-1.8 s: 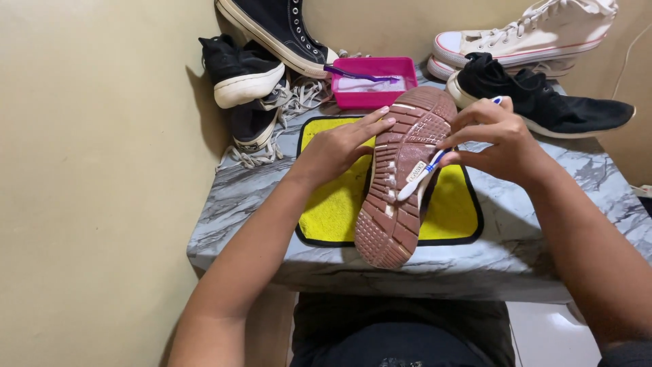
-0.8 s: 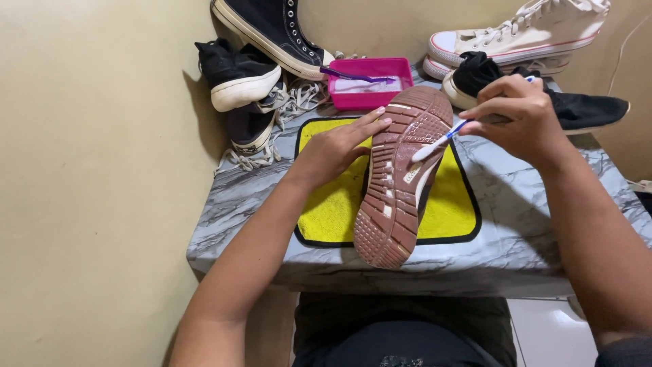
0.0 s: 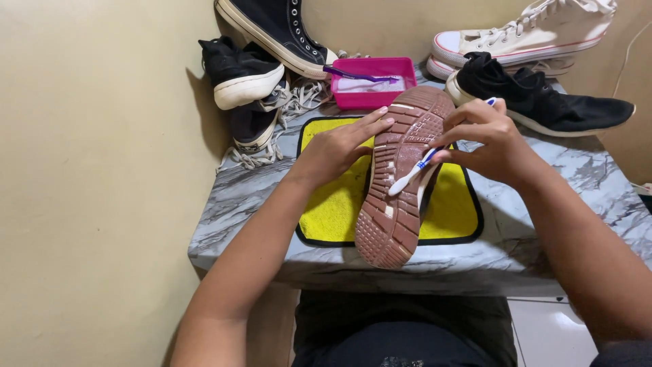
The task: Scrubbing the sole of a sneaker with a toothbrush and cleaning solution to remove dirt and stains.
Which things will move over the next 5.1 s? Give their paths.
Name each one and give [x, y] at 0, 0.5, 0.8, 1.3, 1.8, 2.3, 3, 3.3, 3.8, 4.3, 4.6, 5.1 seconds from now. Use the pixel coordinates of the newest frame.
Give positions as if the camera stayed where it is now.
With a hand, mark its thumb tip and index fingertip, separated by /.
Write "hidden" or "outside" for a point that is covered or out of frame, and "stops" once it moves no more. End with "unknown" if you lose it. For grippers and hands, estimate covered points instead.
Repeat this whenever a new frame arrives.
blue and white toothbrush: [432, 154] [450, 166] [476, 118] [461, 129] [450, 139] [439, 152] [457, 141] [453, 134] [460, 124] [456, 121] [451, 121] [423, 156]
right hand: [432, 163]/[434, 147] [461, 174]/[456, 158] [479, 125]/[483, 107] [463, 139]/[467, 121] [454, 148]/[458, 130] [441, 160]/[444, 144] [460, 150]/[464, 131] [456, 145]/[462, 127] [460, 134]/[467, 116] [458, 130]/[466, 114] [453, 126]/[461, 112] [427, 159]/[431, 144]

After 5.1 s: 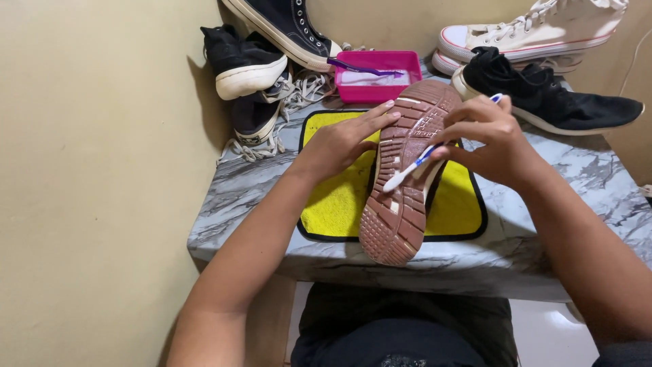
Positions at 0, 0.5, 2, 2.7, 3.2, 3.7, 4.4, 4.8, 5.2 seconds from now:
blue and white toothbrush: [429, 152] [440, 125] [424, 147] [448, 138] [432, 143] [439, 134] [426, 138] [435, 137] [455, 123]
right hand: [433, 155]/[438, 141] [446, 126]/[452, 115] [451, 139]/[431, 141] [473, 129]/[454, 134] [460, 135]/[439, 135] [466, 131]/[448, 130] [447, 136]/[434, 133] [455, 135]/[441, 130] [476, 120]/[463, 116]

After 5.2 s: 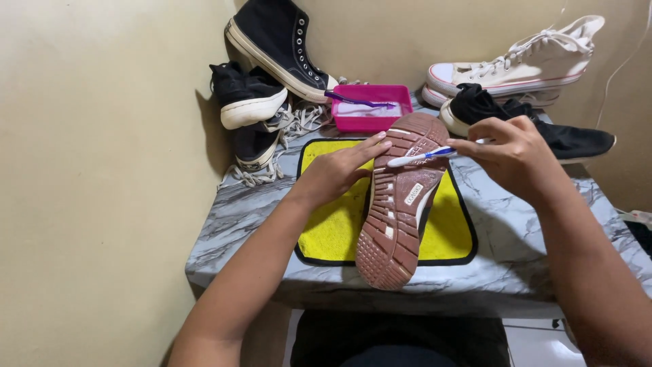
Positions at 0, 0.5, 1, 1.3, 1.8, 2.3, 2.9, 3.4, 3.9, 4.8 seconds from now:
blue and white toothbrush: [444, 152] [442, 154] [440, 149] [437, 147] [431, 149] [451, 149] [433, 159] [429, 159] [426, 165] [420, 172]
left hand: [369, 174]/[388, 143] [367, 174]/[386, 139] [367, 176]/[384, 139] [370, 176]/[381, 139] [371, 178]/[380, 138] [362, 159]/[387, 130] [408, 98]/[417, 102] [401, 113]/[405, 114] [389, 121]/[411, 105] [395, 117]/[414, 110]
right hand: [464, 149]/[451, 145] [468, 147]/[448, 147] [463, 150]/[447, 146] [463, 147]/[446, 146] [458, 151]/[441, 147] [470, 155]/[454, 147] [451, 158]/[439, 151] [449, 157]/[435, 153] [447, 163]/[431, 158] [438, 168]/[425, 163]

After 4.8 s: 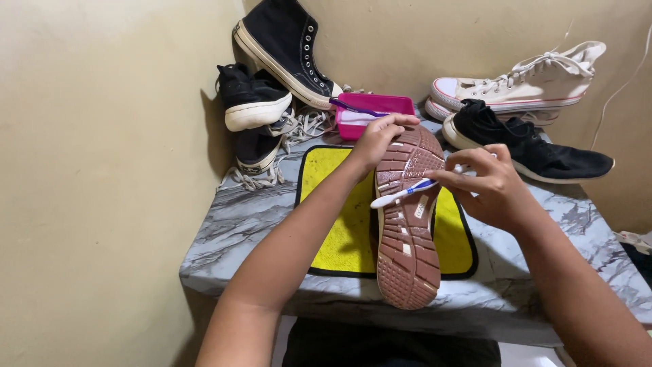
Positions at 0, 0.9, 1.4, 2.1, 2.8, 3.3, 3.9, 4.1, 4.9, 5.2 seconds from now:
blue and white toothbrush: [424, 185] [485, 163] [493, 154] [465, 163] [470, 161] [477, 162] [462, 167] [462, 174] [459, 173] [462, 164]
left hand: [400, 128]/[419, 122] [400, 130]/[418, 125] [391, 125]/[408, 120] [373, 168]/[389, 150] [372, 173]/[387, 150] stops
right hand: [442, 181]/[430, 176] [499, 166]/[490, 157] [505, 157]/[496, 150] [482, 164]/[473, 163] [488, 171]/[476, 160] [495, 174]/[480, 163] [479, 178]/[466, 167] [481, 185]/[464, 173] [477, 183]/[460, 173] [479, 176]/[465, 167]

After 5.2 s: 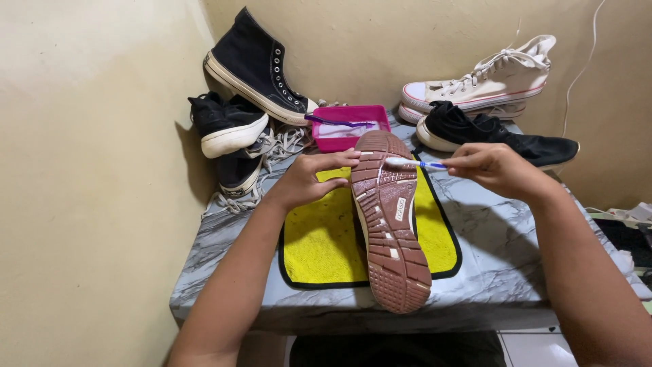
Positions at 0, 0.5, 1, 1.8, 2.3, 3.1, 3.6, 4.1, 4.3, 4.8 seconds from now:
blue and white toothbrush: [436, 165] [435, 179] [438, 169] [455, 173] [456, 171] [452, 166] [456, 168] [455, 176] [464, 153] [431, 169]
right hand: [453, 175]/[439, 167] [455, 186]/[437, 180] [456, 177]/[443, 172] [473, 182]/[462, 182] [471, 177]/[455, 172] [470, 175]/[455, 170] [471, 178]/[455, 171] [473, 185]/[460, 184] [481, 157]/[470, 152] [444, 170]/[434, 167]

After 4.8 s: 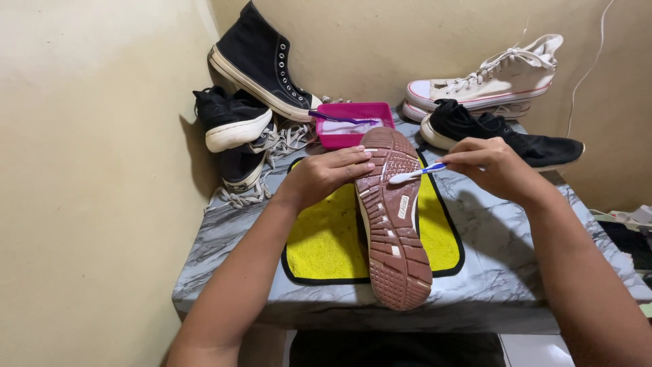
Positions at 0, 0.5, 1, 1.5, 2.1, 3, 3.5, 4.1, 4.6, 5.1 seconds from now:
blue and white toothbrush: [436, 167] [427, 169] [427, 168] [444, 164] [447, 209] [434, 230] [435, 228] [469, 201] [482, 184] [437, 181]
left hand: [352, 170]/[374, 167] [354, 171]/[374, 166] [353, 170]/[373, 166] [353, 169]/[374, 165] [353, 168]/[374, 165] [361, 174]/[375, 165] [361, 174]/[375, 165] [362, 174]/[378, 155] [385, 144]/[428, 158] [360, 147]/[406, 157]
right hand: [449, 169]/[439, 165] [443, 171]/[431, 166] [442, 170]/[432, 165] [455, 169]/[446, 162] [448, 208]/[450, 207] [416, 202]/[438, 216] [418, 200]/[440, 212] [455, 165]/[471, 190] [470, 148]/[485, 181] [440, 161]/[438, 210]

